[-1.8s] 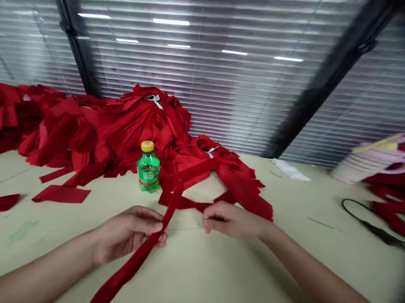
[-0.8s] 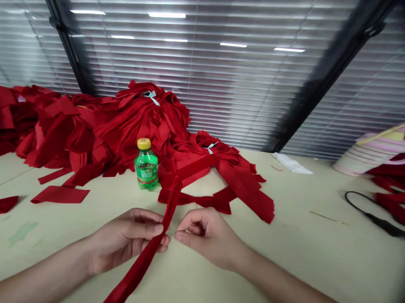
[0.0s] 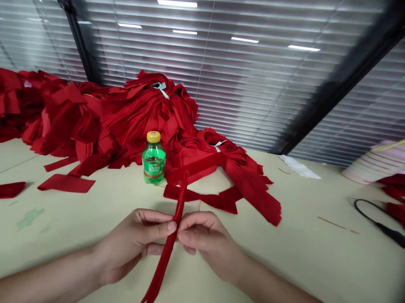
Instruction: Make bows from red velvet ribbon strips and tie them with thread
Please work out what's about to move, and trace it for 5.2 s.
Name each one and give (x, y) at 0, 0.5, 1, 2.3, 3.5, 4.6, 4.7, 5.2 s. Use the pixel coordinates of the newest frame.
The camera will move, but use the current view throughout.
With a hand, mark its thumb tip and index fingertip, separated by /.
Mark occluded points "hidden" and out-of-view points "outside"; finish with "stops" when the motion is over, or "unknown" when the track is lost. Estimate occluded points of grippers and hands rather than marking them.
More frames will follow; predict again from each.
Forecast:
red velvet ribbon loop: (175, 227) (176, 227) (175, 230) (176, 229) (178, 233) (181, 237) (181, 237) (179, 233)
left hand: (179, 225)/(185, 226) (181, 221)/(192, 231) (183, 228)/(188, 252) (179, 225)/(178, 233) (179, 228)/(179, 232) (182, 232)/(182, 245) (182, 232)/(180, 246) (181, 229)/(185, 232)
right hand: (177, 236)/(179, 233) (174, 229)/(180, 232) (171, 235)/(177, 233) (174, 238)/(179, 232) (178, 237)/(180, 238) (180, 244)/(180, 240) (180, 244)/(179, 240) (178, 234)/(180, 234)

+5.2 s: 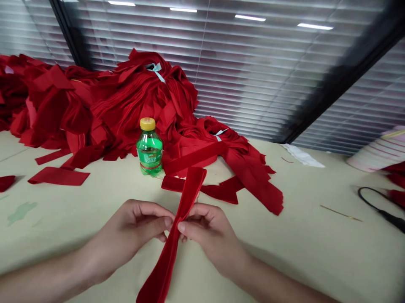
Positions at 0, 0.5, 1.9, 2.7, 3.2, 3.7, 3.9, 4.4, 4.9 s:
red velvet ribbon loop: (177, 226) (171, 223) (169, 245) (146, 206) (145, 221) (161, 210) (167, 206) (175, 294) (163, 225)
thin red thread: (197, 199) (198, 199) (191, 203) (183, 206) (182, 212) (180, 221) (183, 223) (177, 220) (172, 200)
left hand: (178, 222)/(182, 224) (179, 229)/(181, 222) (157, 246)/(163, 266) (128, 223)/(138, 228) (129, 227)/(136, 240) unknown
right hand: (175, 227)/(177, 226) (173, 222)/(174, 224) (178, 243)/(186, 259) (183, 247)/(182, 258) unknown

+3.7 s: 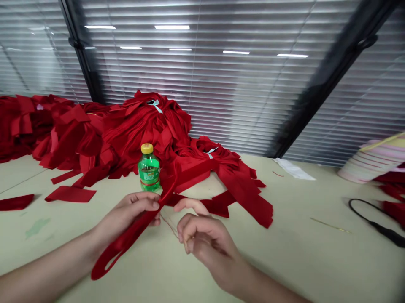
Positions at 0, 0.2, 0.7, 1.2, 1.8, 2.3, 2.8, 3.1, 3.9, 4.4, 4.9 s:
red velvet ribbon loop: (156, 219) (161, 216) (164, 289) (159, 237) (143, 220) (132, 202) (143, 206) (113, 253) (149, 207) (152, 211) (155, 226)
thin red thread: (170, 226) (171, 227) (168, 227) (165, 210) (181, 223) (190, 215) (165, 224) (168, 228) (166, 232) (181, 240) (179, 225)
green bottle with yellow cap: (149, 170) (149, 170) (149, 170) (149, 170) (149, 170) (149, 170) (148, 178) stops
right hand: (189, 245)/(194, 258) (192, 254)/(202, 267) (184, 230)/(189, 235) (175, 264)/(173, 281) (181, 263)/(177, 280) (183, 251)/(174, 253) (186, 236)/(184, 245) (188, 250)/(195, 263) (182, 281)/(186, 296) (201, 238)/(205, 246) (190, 239)/(178, 215)

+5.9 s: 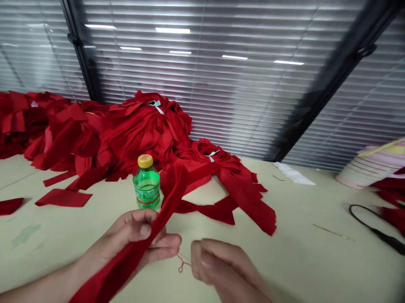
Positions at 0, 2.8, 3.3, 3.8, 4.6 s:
red velvet ribbon loop: (151, 232) hidden hidden (152, 222) (198, 231)
thin red thread: hidden hidden (161, 228) (194, 219) (163, 214)

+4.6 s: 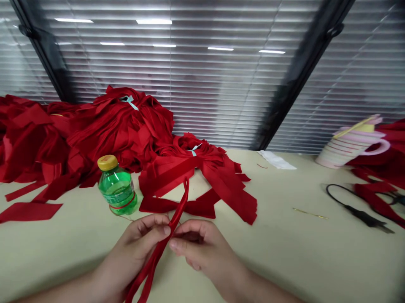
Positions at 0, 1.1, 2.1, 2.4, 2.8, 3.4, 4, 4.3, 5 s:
red velvet ribbon loop: (170, 231) (174, 262) (169, 236) (168, 231) (169, 225) (175, 231) (173, 231) (176, 237) hidden
thin red thread: (130, 219) (172, 228) (172, 224) (173, 237) (177, 235) (129, 220) (179, 230) (181, 241) (182, 235)
left hand: (174, 224)/(173, 228) (158, 262)/(167, 274) (161, 237)/(166, 236) (161, 233)/(166, 238) (173, 222)/(172, 224) (176, 228)/(176, 226) (175, 227)/(175, 225) (178, 234)/(183, 226) unknown
right hand: (168, 242)/(174, 241) (184, 254)/(184, 265) (179, 246)/(173, 250) (184, 241)/(179, 248) (188, 240)/(182, 241) (176, 237)/(179, 240) (180, 234)/(180, 247) (182, 235)/(183, 244) (182, 230)/(191, 227)

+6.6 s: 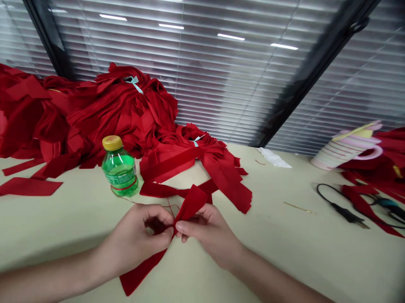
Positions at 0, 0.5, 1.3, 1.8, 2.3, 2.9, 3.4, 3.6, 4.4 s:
thin red thread: (170, 206) (170, 204) (135, 202) (144, 203) (138, 201) (177, 207) stops
left hand: (175, 232)/(179, 238) (179, 226)/(179, 235) (180, 228)/(178, 226) (179, 227)/(181, 222) (177, 224)/(179, 221) (175, 225)/(170, 231) (175, 222)/(172, 225) (175, 224)/(174, 226) (176, 226)/(177, 227)
right hand: (175, 226)/(179, 225) (177, 224)/(178, 220) (178, 228)/(181, 228) (177, 228)/(182, 229) (177, 223)/(178, 224) (176, 225)/(176, 225) (178, 221)/(179, 223) (177, 222)/(180, 227) (175, 235)/(180, 228)

